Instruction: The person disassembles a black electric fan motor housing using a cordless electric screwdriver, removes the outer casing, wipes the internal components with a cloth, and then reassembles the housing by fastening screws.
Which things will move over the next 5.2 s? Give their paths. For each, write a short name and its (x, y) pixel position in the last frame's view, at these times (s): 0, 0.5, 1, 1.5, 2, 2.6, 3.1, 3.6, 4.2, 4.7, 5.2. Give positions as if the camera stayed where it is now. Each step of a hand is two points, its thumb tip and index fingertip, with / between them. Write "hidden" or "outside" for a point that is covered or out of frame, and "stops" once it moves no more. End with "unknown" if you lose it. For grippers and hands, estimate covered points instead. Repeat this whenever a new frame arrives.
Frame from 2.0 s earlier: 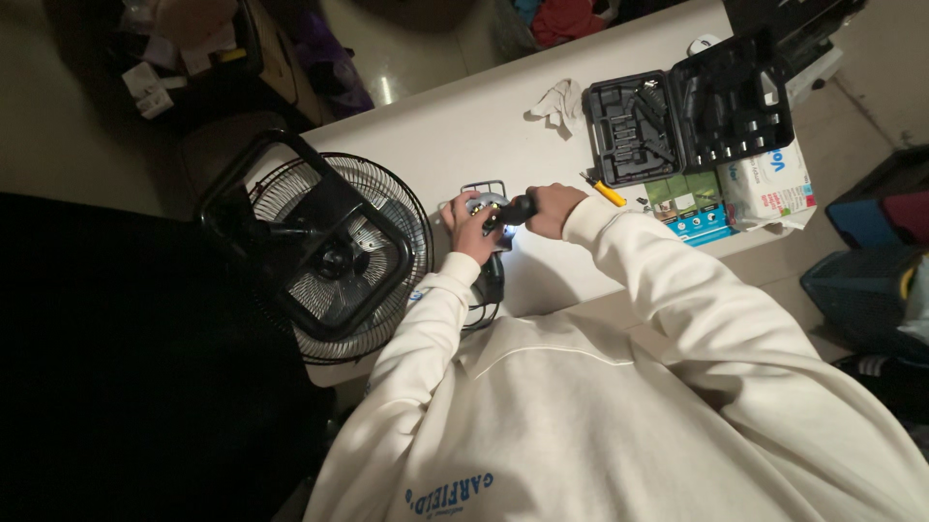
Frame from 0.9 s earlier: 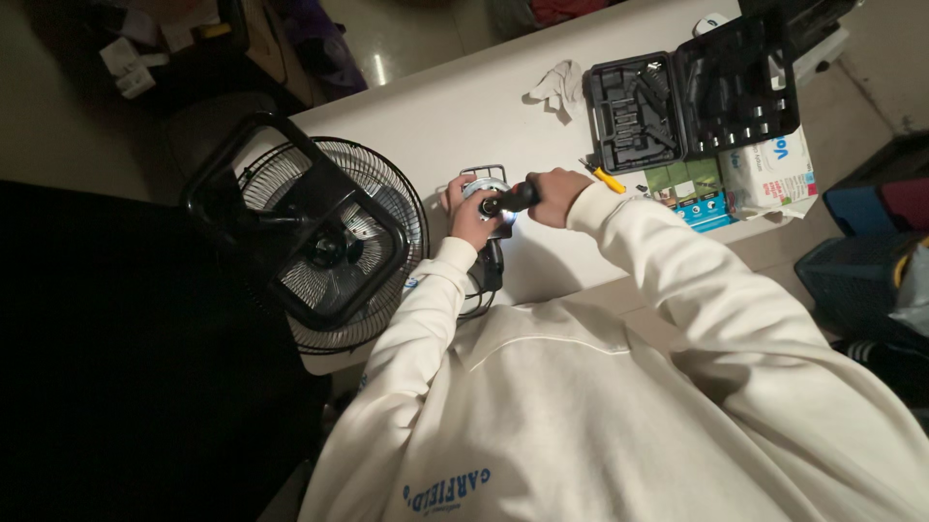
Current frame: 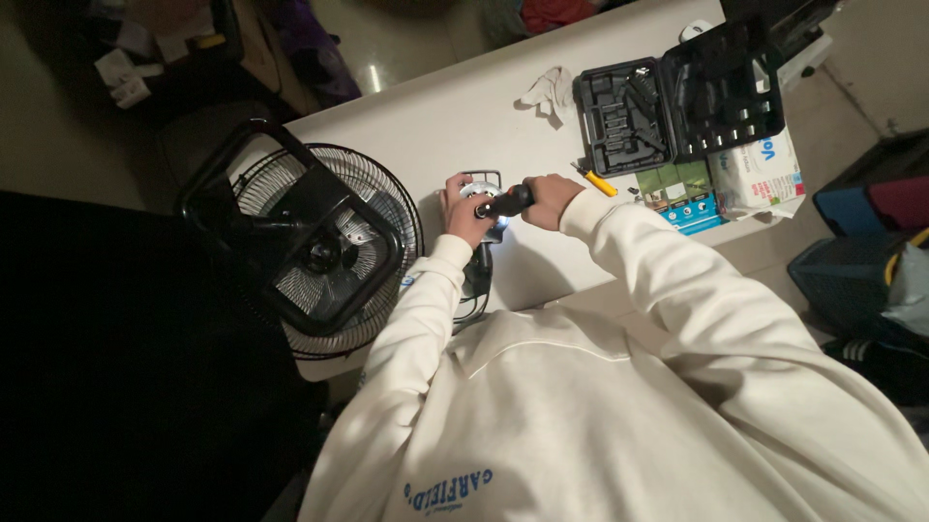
black and orange cordless screwdriver: (515, 200) (512, 198) (513, 192) (509, 196) (512, 190) (508, 197) (509, 190) (510, 191) (509, 194) (555, 169) (579, 229)
right hand: (529, 212)/(528, 200) (527, 209)/(526, 198) (527, 206)/(530, 194) (527, 207)/(522, 194) (522, 200)/(528, 191) (531, 206)/(521, 195) (520, 199)/(524, 189) (521, 200)/(526, 194) (519, 201)/(528, 189) (572, 196)/(560, 170) (581, 243)/(586, 229)

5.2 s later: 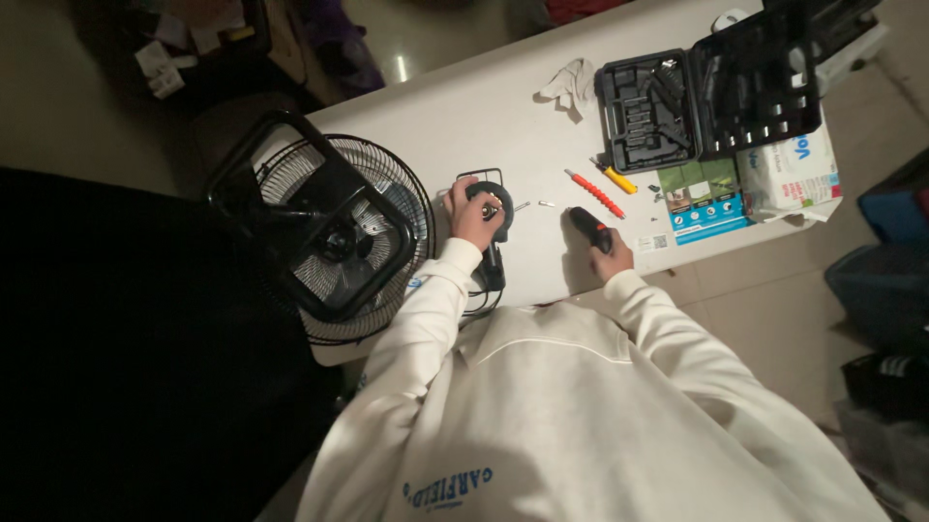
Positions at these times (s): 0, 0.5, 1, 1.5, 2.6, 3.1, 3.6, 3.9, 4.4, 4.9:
black and orange cordless screwdriver: (591, 229) (603, 224) (605, 217) stops
left hand: (502, 215)/(496, 209) (504, 217)/(500, 209) (510, 232)/(465, 184) (507, 235)/(467, 204) (511, 238)/(472, 203) stops
right hand: (589, 244)/(595, 230) (604, 230)/(622, 213) (516, 220)/(513, 209) (540, 215)/(531, 208) (540, 214)/(538, 207) (532, 211)/(534, 204) (505, 208)/(503, 198) stops

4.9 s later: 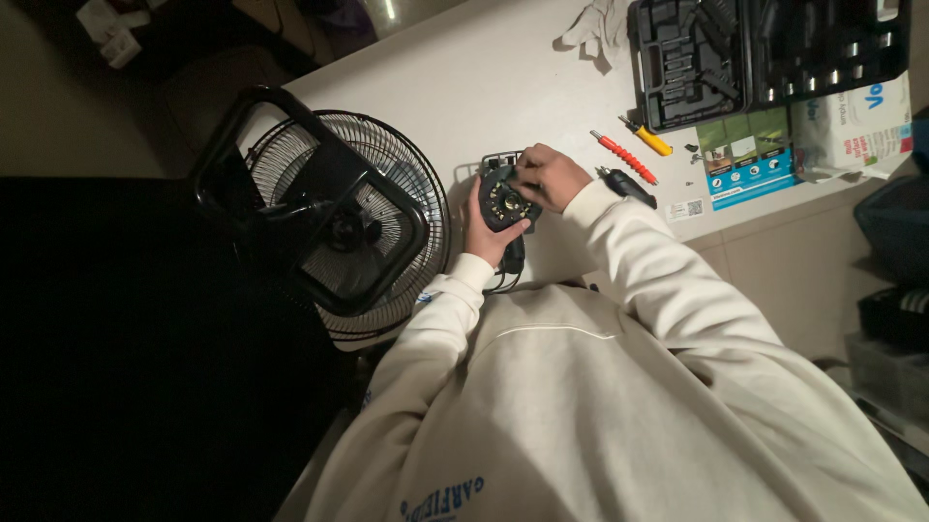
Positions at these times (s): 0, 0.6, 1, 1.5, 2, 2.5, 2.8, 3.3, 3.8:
black and orange cordless screwdriver: (629, 187) (629, 187) (629, 187) (627, 193) (559, 195) (548, 193) (542, 193) (523, 190) (519, 187)
left hand: (527, 224)/(480, 176) (530, 223)/(481, 175) (529, 222)/(482, 176) (530, 229)/(501, 177) (529, 224)/(507, 176) (528, 225)/(507, 177) (529, 224)/(508, 178) (528, 222)/(501, 174) (527, 223)/(502, 173)
right hand: (520, 190)/(513, 181) (532, 200)/(519, 182) (541, 189)/(530, 170) (607, 216)/(635, 203) (576, 217)/(579, 181) (568, 215)/(567, 184) (567, 217)/(562, 185) (556, 197)/(545, 174) (547, 194)/(540, 172)

